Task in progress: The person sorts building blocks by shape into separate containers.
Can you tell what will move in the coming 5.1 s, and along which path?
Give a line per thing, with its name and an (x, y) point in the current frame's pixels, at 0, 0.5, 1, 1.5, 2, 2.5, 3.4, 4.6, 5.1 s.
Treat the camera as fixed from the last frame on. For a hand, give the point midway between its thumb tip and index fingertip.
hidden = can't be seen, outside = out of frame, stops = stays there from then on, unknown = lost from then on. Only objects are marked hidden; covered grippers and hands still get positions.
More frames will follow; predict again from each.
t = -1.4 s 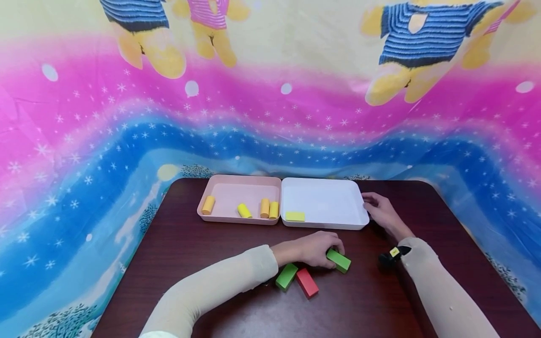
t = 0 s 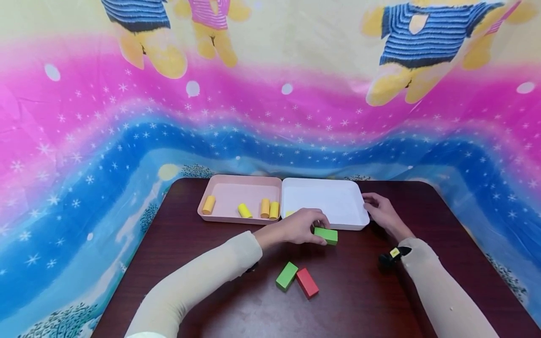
green rectangular block: (326, 236) (321, 228) (313, 221) (304, 207) (301, 205) (299, 205) stops
left hand: (331, 238) (325, 230) (318, 222) (308, 209) (305, 206) (304, 205) (302, 205) (310, 223) (306, 233)

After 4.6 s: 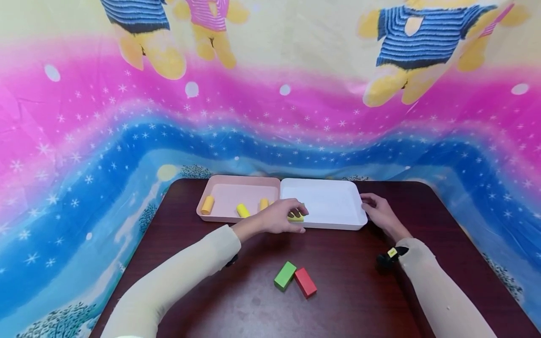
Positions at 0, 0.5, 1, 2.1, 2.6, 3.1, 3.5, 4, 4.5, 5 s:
green rectangular block: (285, 276) (285, 276) (285, 276) (285, 276) (285, 276) (285, 274) (285, 274) (285, 274) (286, 269) (290, 252)
left hand: (308, 223) (304, 233) (301, 241) (293, 270) (290, 274) (289, 275) (289, 275) (289, 275) (289, 268) (293, 251)

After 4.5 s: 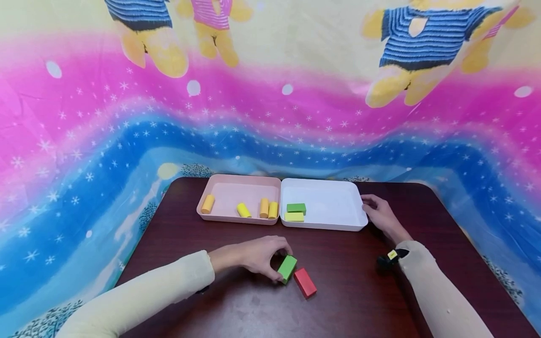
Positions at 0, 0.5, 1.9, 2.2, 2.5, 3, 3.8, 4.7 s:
green rectangular block: (287, 269) (290, 252) (301, 223) (302, 219) (303, 216) (306, 209) (310, 209) (311, 211)
left hand: (289, 268) (293, 251) (304, 222) (305, 218) (307, 215) (309, 209) (313, 208) (315, 211)

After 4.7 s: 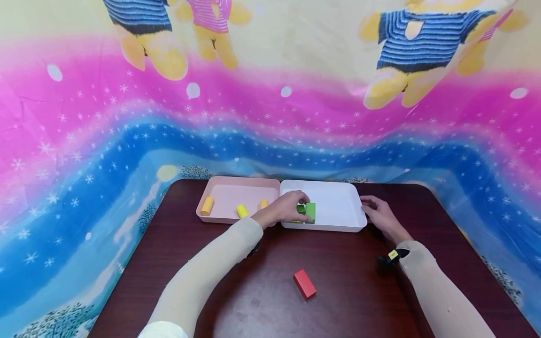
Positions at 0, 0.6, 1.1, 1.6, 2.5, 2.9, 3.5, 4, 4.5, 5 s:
left hand: (314, 212) (312, 211) (312, 221) (313, 232) (312, 262) (311, 277) (308, 287) (307, 286) (305, 285) (303, 280)

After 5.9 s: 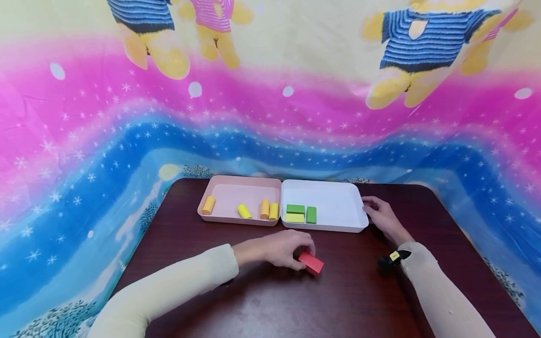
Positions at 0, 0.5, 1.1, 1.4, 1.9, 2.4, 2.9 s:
red rectangular block: (310, 263) (314, 237) (318, 225) (320, 217) (324, 212) (327, 214) (328, 216)
left hand: (312, 263) (314, 238) (319, 226) (322, 218) (326, 214) (329, 216) (330, 217)

